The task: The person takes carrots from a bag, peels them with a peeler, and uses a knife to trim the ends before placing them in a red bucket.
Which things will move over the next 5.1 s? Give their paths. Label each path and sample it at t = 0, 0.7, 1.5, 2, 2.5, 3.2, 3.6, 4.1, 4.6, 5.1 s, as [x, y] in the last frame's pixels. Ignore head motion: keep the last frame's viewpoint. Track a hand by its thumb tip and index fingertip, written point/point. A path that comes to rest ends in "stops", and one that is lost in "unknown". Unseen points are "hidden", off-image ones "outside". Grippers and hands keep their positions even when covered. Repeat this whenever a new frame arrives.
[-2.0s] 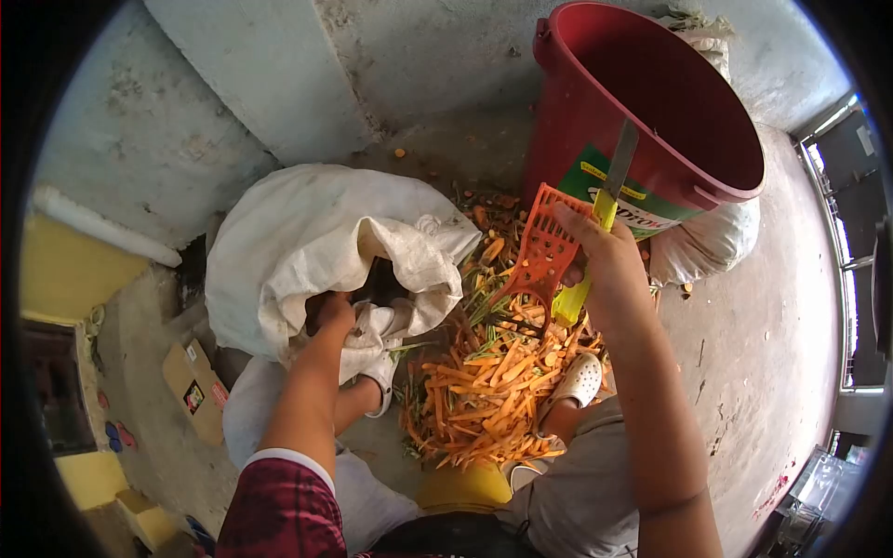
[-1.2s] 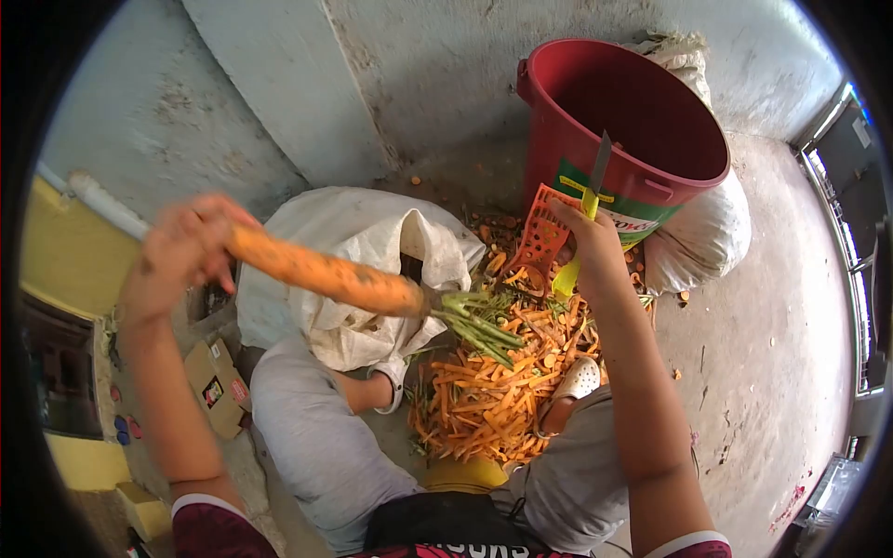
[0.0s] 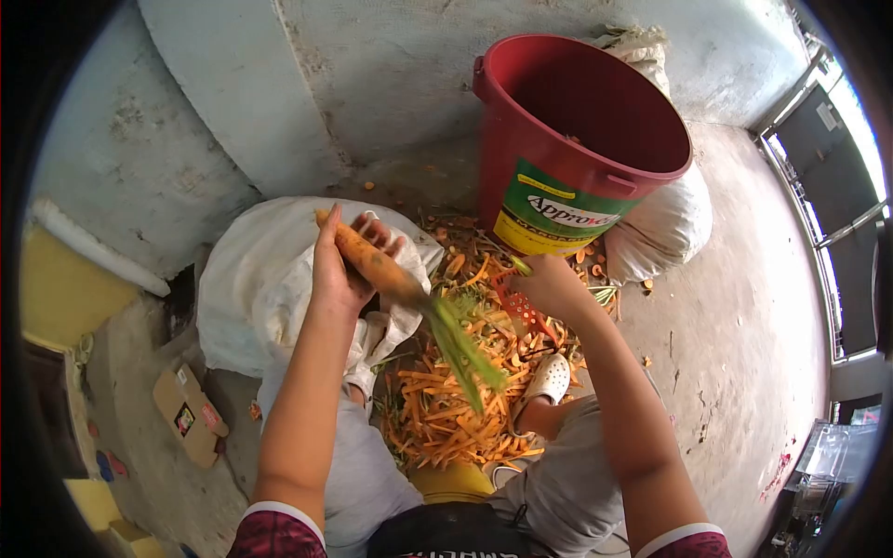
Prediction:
carrot: [374, 262] [413, 258] [470, 225] [453, 242] [484, 269] [504, 321] [484, 290] [498, 313] [475, 333] [493, 306]
orange plastic peeler: [522, 310] [521, 312] [555, 319] [571, 323] [509, 268] [636, 237] [515, 275] [609, 232] [489, 284] [628, 227]
yellow-handled knife: [519, 265] [514, 268] [493, 320] [564, 282] [561, 235] [681, 233] [567, 252] [656, 227] [534, 266] [671, 227]
left hand: [340, 205]/[364, 223] [407, 234]/[425, 244] [477, 223]/[478, 220] [450, 224]/[465, 232] [476, 241]/[502, 254] [497, 291]/[518, 318] [487, 255]/[513, 270] [494, 272]/[511, 305] [496, 255]/[517, 270] [492, 271]/[513, 303]
right hand: [513, 279]/[522, 279] [509, 283]/[517, 282] [501, 329]/[518, 326] [570, 289]/[576, 293] [532, 216]/[528, 225] [671, 217]/[659, 220] [539, 233]/[534, 241] [647, 212]/[638, 215] [516, 244]/[522, 242] [659, 206]/[646, 206]

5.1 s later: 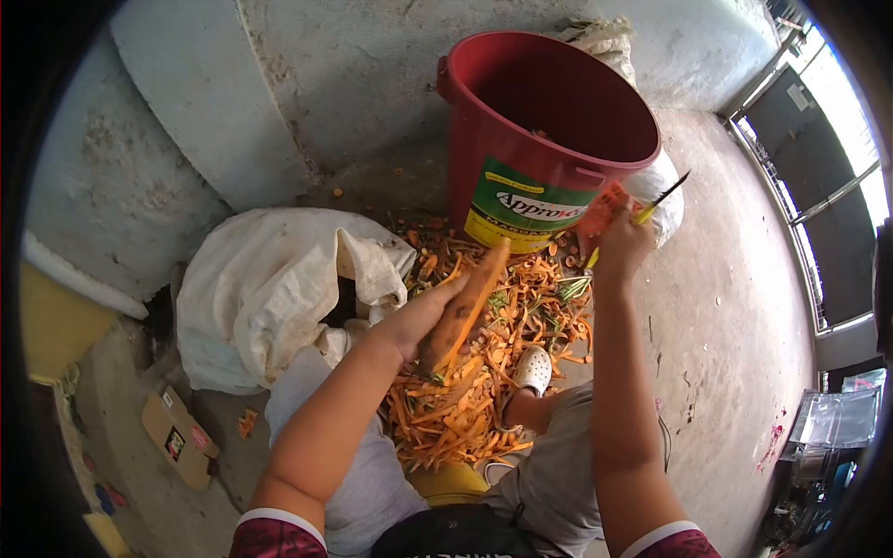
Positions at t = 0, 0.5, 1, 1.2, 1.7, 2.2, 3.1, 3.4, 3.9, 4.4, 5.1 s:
carrot: [469, 307] [463, 313] [467, 286] [446, 326] [493, 342] [451, 332] [456, 276] [478, 317] [467, 281] [485, 320] [474, 283]
orange plastic peeler: [599, 219] [480, 272] [519, 241] [465, 278] [601, 214] [468, 286] [472, 283] [516, 243] [502, 255] [558, 220] [466, 286]
yellow-handled knife: [642, 216] [523, 248] [578, 226] [510, 253] [649, 210] [514, 261] [517, 254] [567, 225] [553, 232] [606, 212] [508, 260]
left hand: [465, 273]/[488, 303] [474, 267]/[497, 285] [466, 253]/[485, 275] [468, 256]/[488, 269] [489, 311]/[503, 344] [463, 247]/[495, 263] [463, 257]/[489, 271] [479, 275]/[504, 299] [462, 259]/[489, 280] [484, 285]/[510, 318] [464, 263]/[490, 283]
right hand: [629, 196]/[616, 197] [508, 240]/[517, 229] [552, 207]/[544, 210] [485, 238]/[492, 234] [639, 191]/[626, 193] [491, 239]/[497, 240] [492, 236]/[497, 234] [548, 211]/[555, 207] [522, 213]/[515, 224] [591, 192]/[582, 199] [489, 242]/[493, 241]

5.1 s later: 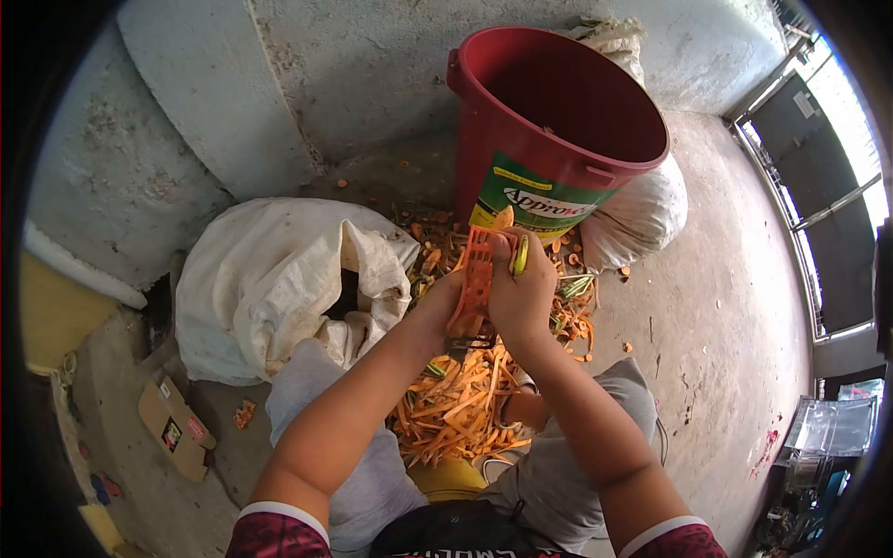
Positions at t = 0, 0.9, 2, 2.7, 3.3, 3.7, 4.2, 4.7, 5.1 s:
carrot: [483, 279] [471, 288] [477, 250] [471, 245] [487, 280] [509, 297] [513, 300] [520, 306] [556, 346]
orange plastic peeler: [476, 282] [491, 274] [537, 300] [518, 294] [496, 312] hidden hidden hidden [461, 300]
yellow-handled knife: [519, 257] [542, 246] [540, 254] [528, 247] [484, 259] [457, 267] [457, 253] [456, 251] [451, 257]
left hand: [473, 258]/[499, 279] [474, 254]/[501, 269] [483, 270]/[463, 253] [478, 261]/[460, 248] [494, 300]/[487, 282] [518, 325]/[508, 311] [521, 327]/[512, 312] [525, 334]/[516, 315] [553, 361]/[552, 341]
right hand: [501, 238]/[504, 237] [513, 224]/[516, 227] [531, 264]/[534, 262] [514, 255]/[518, 254] [484, 284]/[492, 281] [468, 298]/[472, 294] [467, 274]/[475, 271] stops

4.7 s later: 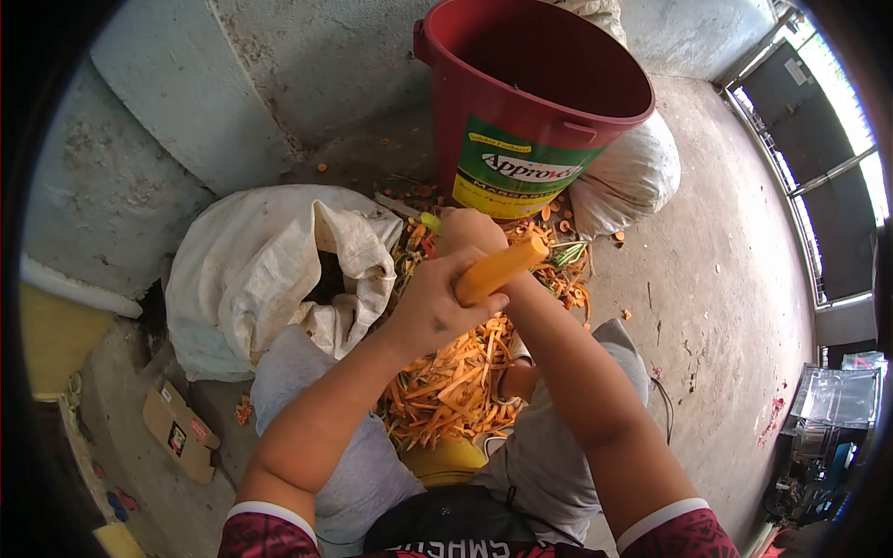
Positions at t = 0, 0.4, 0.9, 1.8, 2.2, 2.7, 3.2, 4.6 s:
carrot: [494, 272] [536, 313] [554, 323] [377, 215] [390, 211] [388, 214] [389, 215] [444, 216]
orange plastic peeler: hidden [438, 272] [442, 276] [473, 250] [514, 231] [503, 226] [503, 216] [504, 201]
yellow-handled knife: [428, 220] [425, 227] [425, 229] [471, 195] [528, 175] [522, 170] [528, 164] [541, 158]
left hand: [501, 302]/[491, 282] [534, 331]/[531, 309] [535, 336]/[536, 317] [406, 202]/[402, 202] [413, 198]/[422, 194] [403, 192]/[419, 190] [403, 193]/[420, 191] [428, 255]/[456, 195]
right hand: [444, 242]/[453, 240] [444, 242]/[449, 243] [445, 248]/[450, 250] [474, 217]/[480, 222] [510, 183]/[516, 191] [500, 174]/[512, 184] [501, 163]/[511, 175] [504, 164]/[490, 157]

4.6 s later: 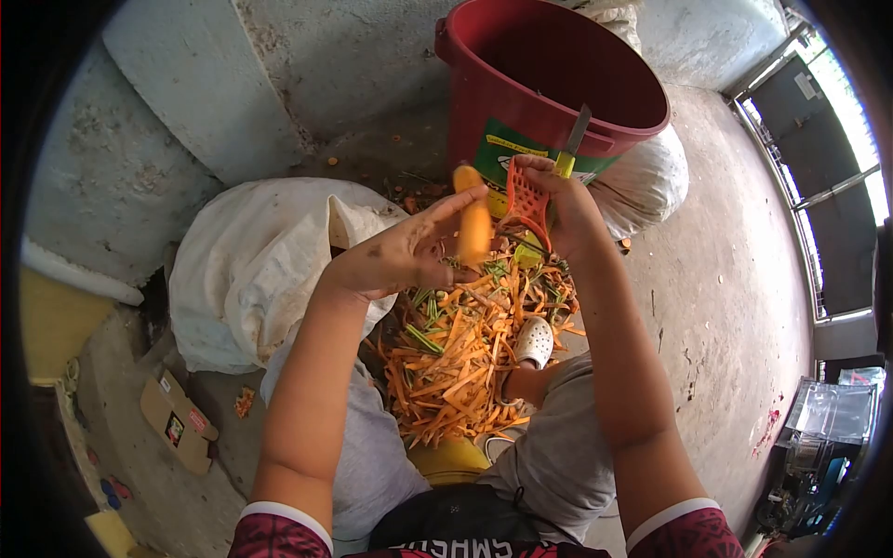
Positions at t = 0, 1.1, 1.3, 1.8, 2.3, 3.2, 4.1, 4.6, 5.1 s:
carrot: [473, 219] [458, 204] [460, 204] [462, 218] [447, 199] [478, 242] [484, 246] [482, 268] [571, 102]
orange plastic peeler: [526, 206] [510, 251] [513, 254] [511, 264] [498, 255] [541, 240] [552, 240] [549, 249] [601, 155]
yellow-handled knife: [564, 166] [514, 202] [518, 204] [515, 211] [521, 220] [565, 174] [577, 168] [554, 179] [649, 142]
left hand: [457, 258]/[483, 198] [463, 232]/[449, 208] [465, 234]/[451, 213] [456, 246]/[444, 217] [461, 224]/[448, 210] [438, 201]/[477, 218] [413, 193]/[452, 204] [400, 180]/[436, 189] [374, 172]/[418, 179]
right hand: [528, 170]/[514, 161] [503, 210]/[510, 207] [505, 210]/[509, 210] [503, 215]/[508, 214] [500, 220]/[501, 229] [533, 180]/[521, 194] [545, 174]/[533, 184] [519, 198]/[519, 201] [629, 123]/[611, 114]

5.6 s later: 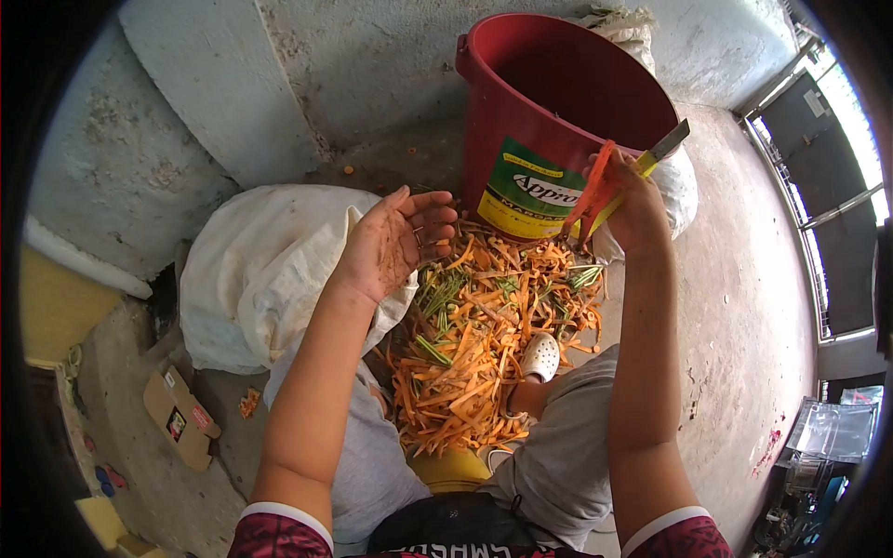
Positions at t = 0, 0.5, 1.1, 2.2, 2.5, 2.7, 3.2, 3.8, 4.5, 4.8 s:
orange plastic peeler: [592, 188] [585, 193] [580, 193] [573, 197] [571, 198] [570, 197] [498, 262] [479, 288] [473, 284] [463, 272]
yellow-handled knife: [640, 167] [634, 168] [632, 168] [625, 167] [623, 168] [623, 168] [489, 222] [453, 239] [452, 238] [473, 221]
left hand: [401, 188]/[445, 198] [401, 188]/[446, 199] [403, 189]/[446, 200] [394, 180]/[381, 229] [395, 181]/[383, 228] [398, 182]/[388, 226] [412, 198]/[409, 206] [400, 191]/[402, 192] [433, 217]/[435, 208] [423, 213]/[428, 207]
right hand: [618, 152]/[603, 148] [614, 154]/[600, 150] [607, 155]/[594, 150] [598, 158]/[586, 155] [599, 157]/[583, 155] [597, 156]/[583, 157] [500, 235]/[505, 228] [472, 257]/[472, 248] [466, 254]/[468, 251] [451, 236]/[456, 244]

